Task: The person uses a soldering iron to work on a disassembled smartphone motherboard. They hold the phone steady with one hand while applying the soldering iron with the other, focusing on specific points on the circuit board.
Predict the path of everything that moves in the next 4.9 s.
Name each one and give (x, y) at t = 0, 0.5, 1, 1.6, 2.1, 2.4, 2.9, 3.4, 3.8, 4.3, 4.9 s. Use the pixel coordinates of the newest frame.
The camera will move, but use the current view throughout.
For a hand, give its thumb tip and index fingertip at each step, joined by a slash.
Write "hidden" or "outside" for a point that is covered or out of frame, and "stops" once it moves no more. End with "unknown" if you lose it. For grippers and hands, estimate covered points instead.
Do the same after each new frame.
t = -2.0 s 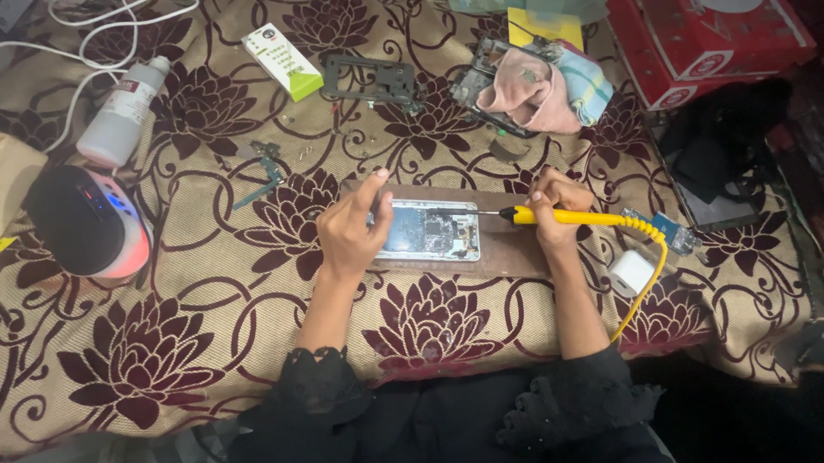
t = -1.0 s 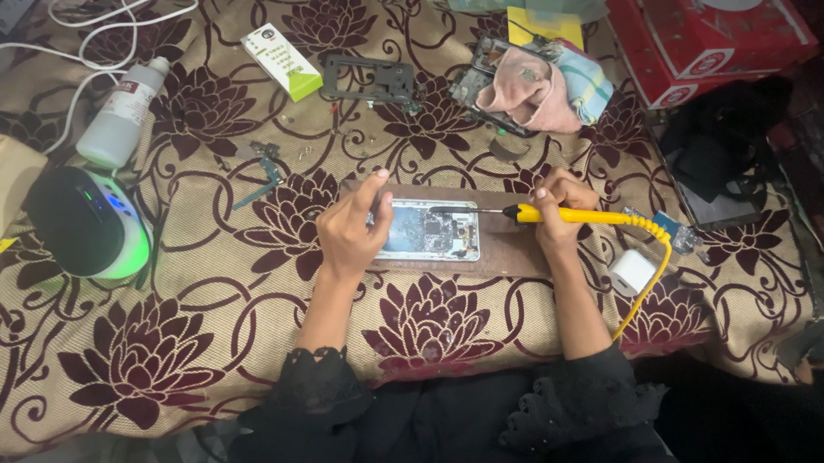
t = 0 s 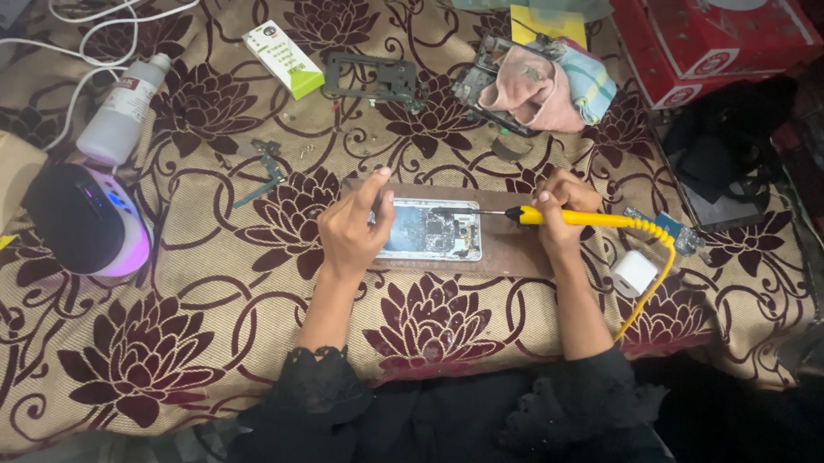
yellow soldering iron: (568, 217) (574, 215) (575, 216) (577, 215) (584, 213) (581, 216) (582, 215) stops
right hand: (543, 193)/(557, 212) (553, 193)/(564, 210) (551, 191)/(567, 210) (553, 191)/(567, 209) (564, 191)/(573, 208) stops

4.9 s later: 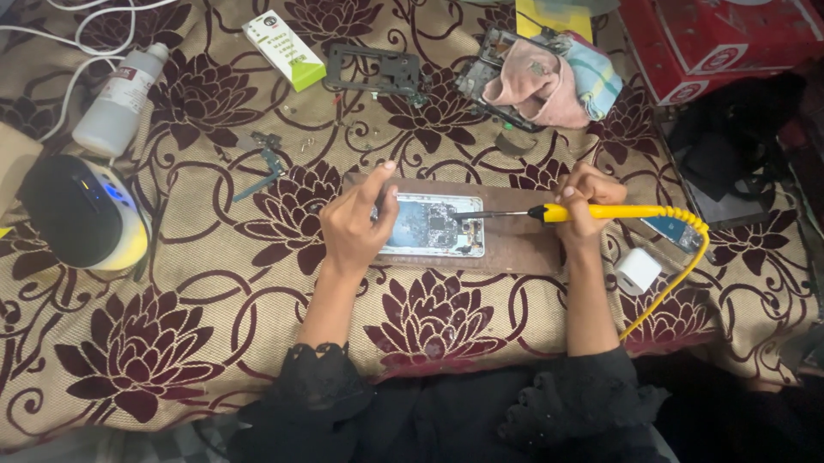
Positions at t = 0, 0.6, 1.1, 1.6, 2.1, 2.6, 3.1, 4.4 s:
left hand: (390, 183)/(387, 162) (389, 184)/(387, 162) (389, 183)/(386, 159) (389, 183)/(386, 160) (390, 183)/(386, 162) (389, 183)/(386, 161) (391, 185)/(390, 163) (496, 369)/(492, 352)

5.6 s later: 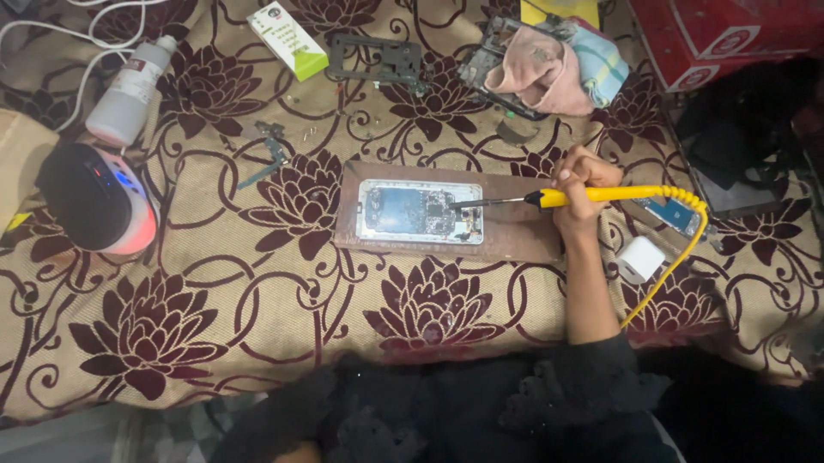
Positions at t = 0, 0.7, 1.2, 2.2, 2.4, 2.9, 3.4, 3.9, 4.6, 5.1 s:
small dark metal hand tool: hidden (330, 147) (340, 161) (335, 166) stops
left hand: (370, 448)/(394, 376) (304, 127)/(355, 168) (319, 140)/(363, 181) (311, 151)/(361, 184) (309, 151)/(361, 186) (316, 153)/(361, 188) stops

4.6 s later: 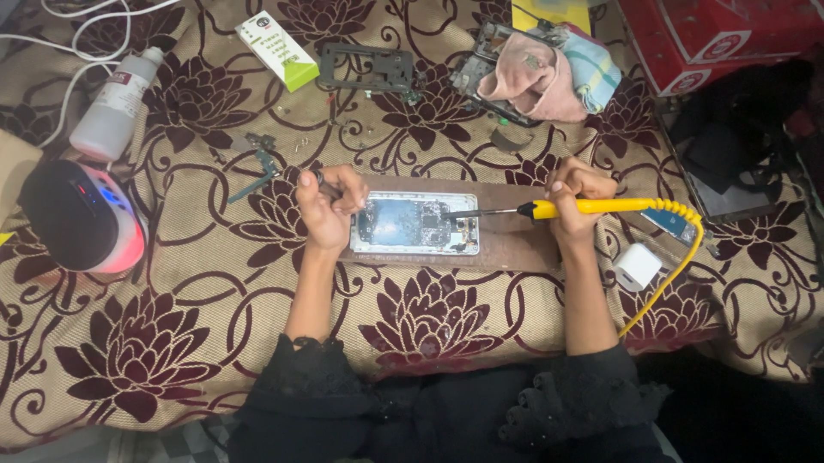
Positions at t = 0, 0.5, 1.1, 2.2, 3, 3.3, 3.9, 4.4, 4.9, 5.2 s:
left hand: (305, 174)/(353, 207) (307, 175)/(353, 208) (306, 175)/(353, 207) (307, 177)/(353, 207) (304, 176)/(354, 208) (307, 177)/(354, 209) (320, 185)/(359, 218) (309, 177)/(349, 213) stops
right hand: (558, 184)/(573, 203) (568, 178)/(578, 198) (560, 180)/(571, 201) (546, 187)/(562, 205) (547, 186)/(561, 205) (545, 188)/(561, 206) (542, 187)/(558, 204) stops

